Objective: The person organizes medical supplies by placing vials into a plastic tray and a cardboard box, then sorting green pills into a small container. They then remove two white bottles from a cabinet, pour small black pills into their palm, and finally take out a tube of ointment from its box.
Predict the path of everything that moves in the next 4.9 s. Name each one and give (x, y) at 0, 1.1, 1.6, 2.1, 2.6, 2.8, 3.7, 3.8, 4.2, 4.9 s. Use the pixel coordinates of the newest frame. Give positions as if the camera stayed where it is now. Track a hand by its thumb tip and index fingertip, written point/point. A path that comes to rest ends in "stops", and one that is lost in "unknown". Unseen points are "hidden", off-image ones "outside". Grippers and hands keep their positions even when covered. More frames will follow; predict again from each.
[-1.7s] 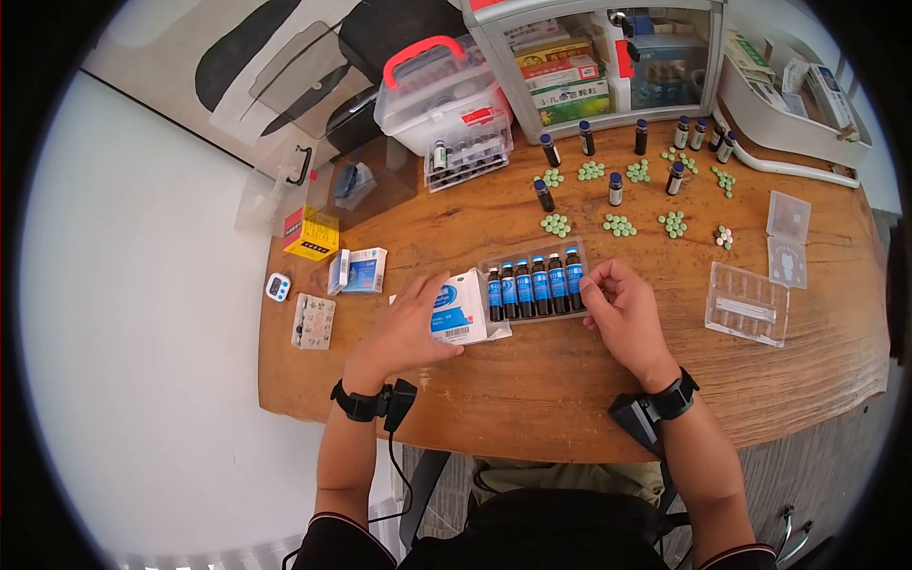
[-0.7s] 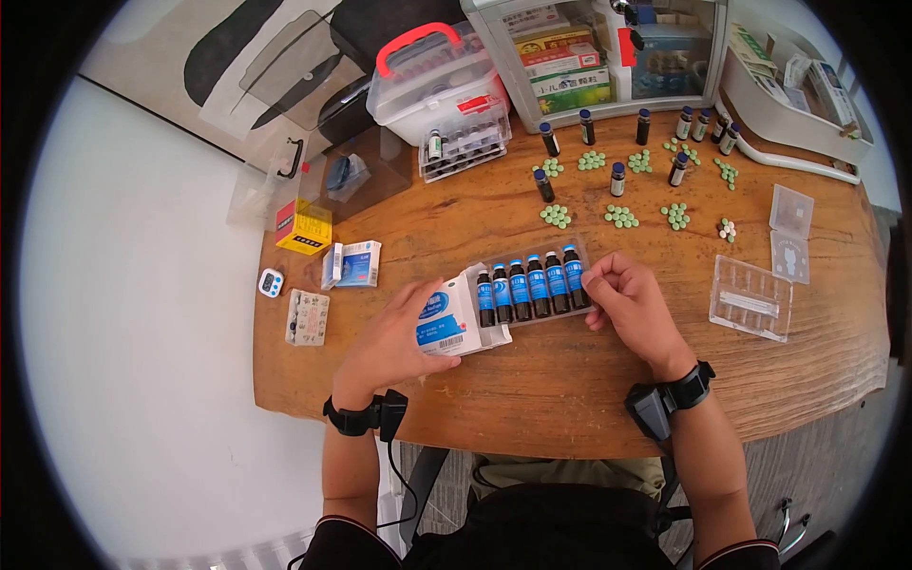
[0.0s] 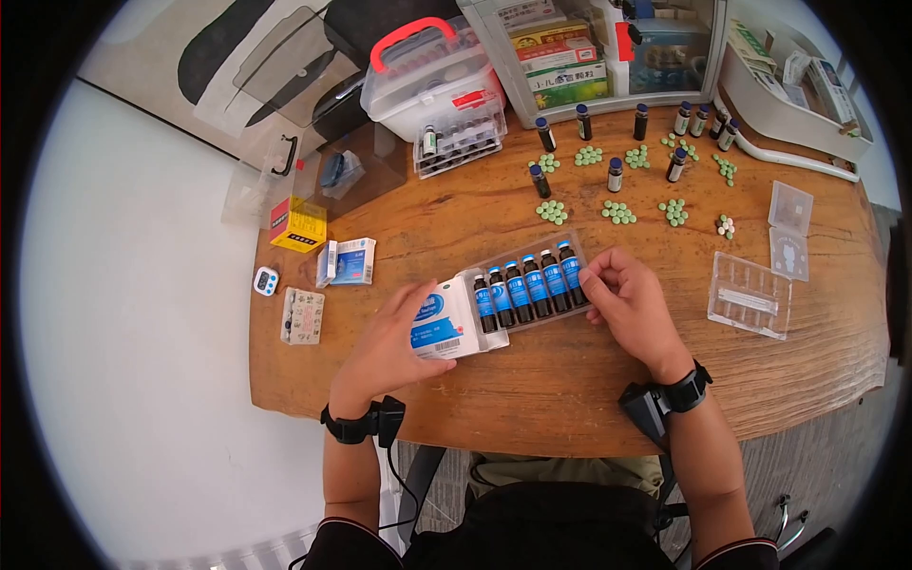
white and blue medicine box: (440, 321) (479, 314) (498, 321) (516, 346) (507, 332) (499, 328) (499, 328) (498, 327) (494, 317) (489, 302)
left hand: (448, 365)/(432, 284) (490, 357)/(476, 273) (515, 371)/(504, 269) (526, 388)/(533, 285) (534, 367)/(539, 280) (543, 359)/(544, 288) (530, 370)/(508, 286) (531, 369)/(507, 285) (528, 358)/(492, 276) (531, 329)/(469, 264)
right hand: (583, 274)/(589, 282) (538, 334)/(532, 319) (555, 323)/(553, 291) (555, 326)/(556, 295) (557, 321)/(553, 290) (561, 319)/(556, 287) (546, 321)/(550, 311) (545, 323)/(547, 315) (541, 325)/(539, 313) (538, 322)/(534, 296)

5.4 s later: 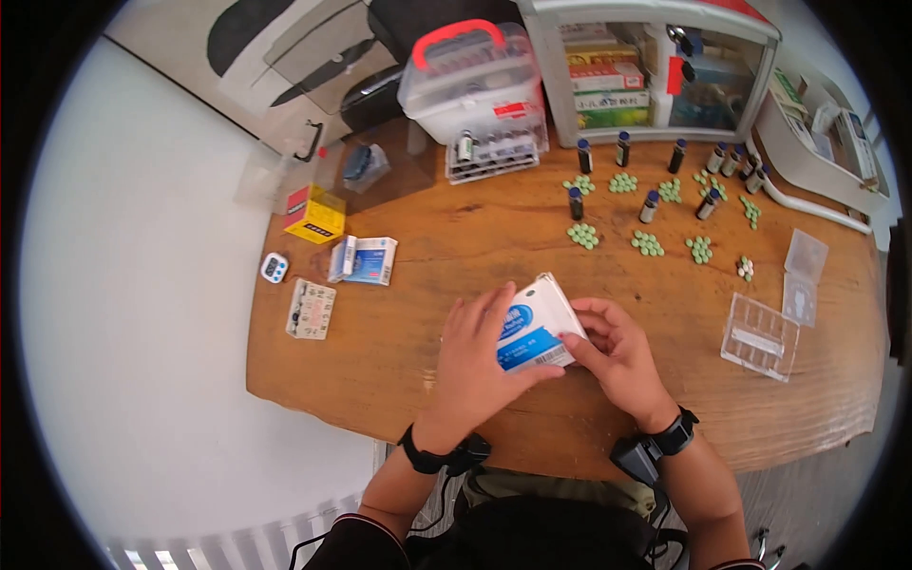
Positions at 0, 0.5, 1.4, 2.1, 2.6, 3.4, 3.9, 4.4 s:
white and blue medicine box: (526, 329) (445, 284) (365, 111) (370, 125) stops
clear plastic vial tray: (761, 338) (761, 338) (761, 338) (761, 338) (761, 338) (643, 321) (562, 323) (562, 322)
left hand: (550, 363)/(506, 286) (418, 301)/(400, 267) (346, 120)/(345, 106) (390, 131)/(389, 123) (557, 253)/(558, 246) (549, 315)/(555, 314) (509, 297)/(511, 300) (509, 299)/(508, 301)
right hand: (565, 343)/(569, 308) (567, 344)/(571, 311) (566, 336)/(561, 328) (575, 339)/(572, 332) (619, 333)/(616, 318) (688, 349)/(695, 322) (700, 259)/(704, 242) (759, 171)/(770, 170)

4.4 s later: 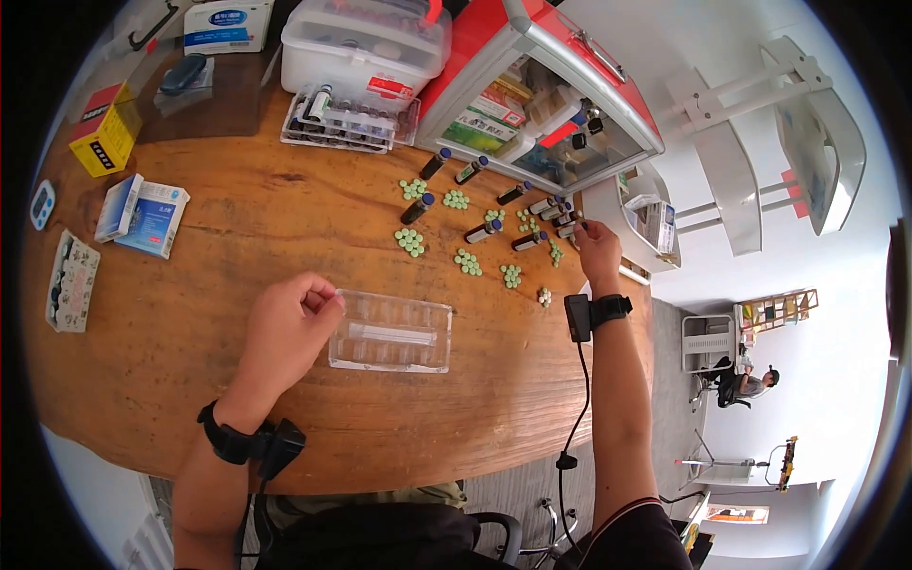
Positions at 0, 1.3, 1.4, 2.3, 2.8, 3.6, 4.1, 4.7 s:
dark vial with white-green label: (569, 229) (344, 328) (344, 326) (343, 328) (344, 336) stops
dark vial with white-green label: (483, 231) (483, 231) (483, 231) (483, 231) (483, 231) (368, 340) stops
right hand: (576, 225)/(582, 226) (344, 321)/(355, 298) (346, 331)/(354, 302) (350, 353)/(353, 346) (491, 251)/(500, 236) (369, 329)/(372, 309) (366, 362)/(367, 323) (399, 344)/(400, 333)

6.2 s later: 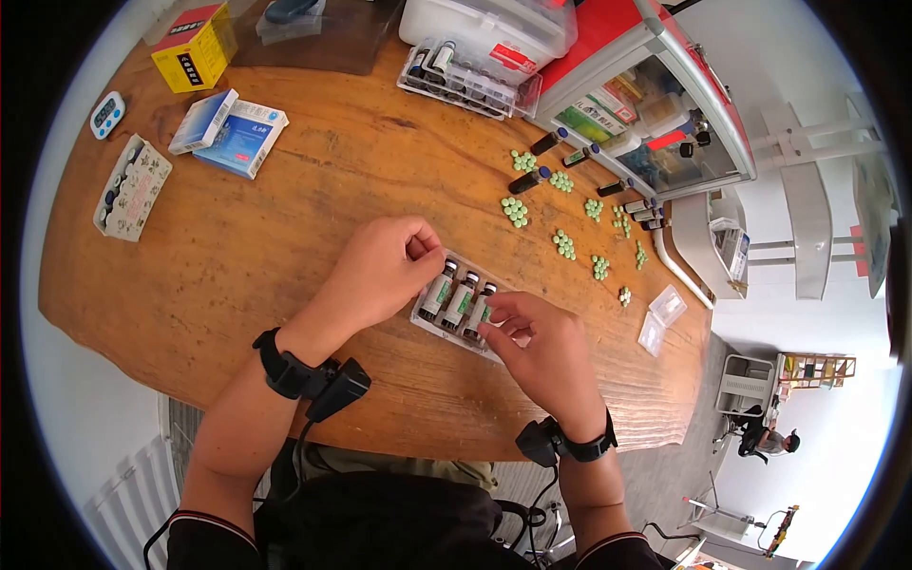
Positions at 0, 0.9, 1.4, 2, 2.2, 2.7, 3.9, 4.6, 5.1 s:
dark vial with white-green label: (529, 181) (532, 198) (518, 323) (500, 330) stops
dark vial with white-green label: (547, 142) (547, 142) (547, 142) (547, 142) (547, 142) (547, 142) (527, 339) (516, 339) (517, 338)
right hand: (487, 328)/(491, 302) (553, 195)/(554, 185) (533, 292)/(535, 300) (511, 314)/(518, 304) (512, 335)/(516, 322) (566, 260)/(569, 255) (539, 309)/(553, 321) (520, 334)/(539, 343) (515, 351)/(521, 372)

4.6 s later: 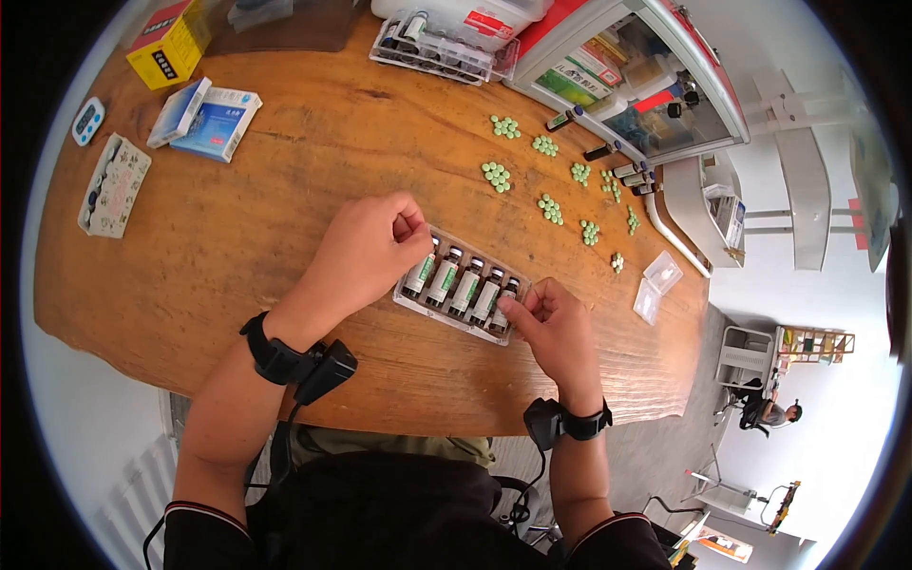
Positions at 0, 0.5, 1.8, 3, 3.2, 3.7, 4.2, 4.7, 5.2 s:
clear plastic vial tray: (462, 286) (463, 287) (327, 143) (330, 143) (326, 140) (333, 142) (449, 34) stops
clear plastic tray with a vial: (437, 43) (437, 43) (437, 43) (423, 287) (428, 297) (425, 300) (425, 300) (425, 300) (448, 301)
dark vial with white-green label: (503, 308) (506, 307) (485, 47) stops
left hand: (423, 237)/(414, 236) (427, 235)/(417, 239) (278, 118)/(270, 109) (327, 135)/(309, 114) (359, 160)/(328, 109) (349, 179)/(381, 104) (461, 62)/(491, 25) (409, 297)/(416, 227) (415, 261)/(415, 254)
right hand: (507, 302)/(527, 311) (502, 320)/(509, 342) (483, 182)/(475, 202) (492, 273)/(478, 289) (488, 265)/(497, 286) (533, 252)/(523, 275) (538, 253)/(528, 276) (531, 256)/(522, 271) (524, 247)/(515, 261)

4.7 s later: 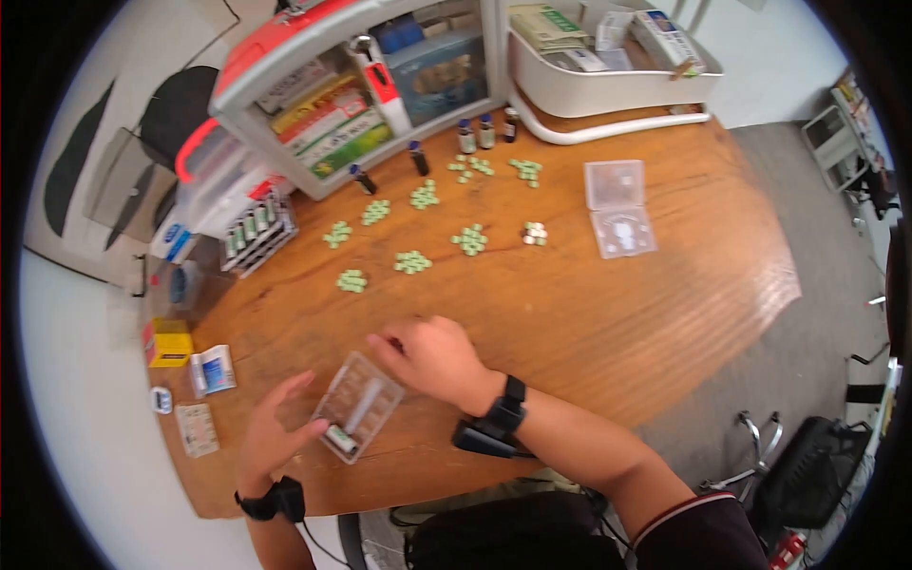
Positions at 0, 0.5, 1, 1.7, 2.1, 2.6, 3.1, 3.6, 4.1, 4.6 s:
clear plastic tray with a vial: (358, 408) (370, 400) (356, 401) (355, 402) (359, 415) (359, 414) (362, 432) (366, 424) (361, 411) (360, 404)
dark vial with white-green label: (362, 180) (362, 180) (362, 180) (348, 399) (350, 405) (351, 410) (358, 418) (349, 416) (346, 415) (344, 409)
left hand: (320, 420)/(305, 374) (322, 392)/(324, 385) (309, 394)/(313, 381) (310, 394)/(313, 381) (311, 393)/(313, 380) (311, 392)/(314, 381) (311, 393)/(313, 381) (320, 398)/(322, 387) (317, 391)/(317, 382) (316, 387)/(317, 377)
right hand: (375, 340)/(395, 347) (372, 334)/(392, 340) (338, 205)/(355, 186) (323, 393)/(328, 371) (330, 405)/(333, 386) (331, 403)/(339, 394) (335, 407)/(344, 399) (325, 399)/(334, 392) (330, 408)/(329, 395) (339, 431)/(334, 415)

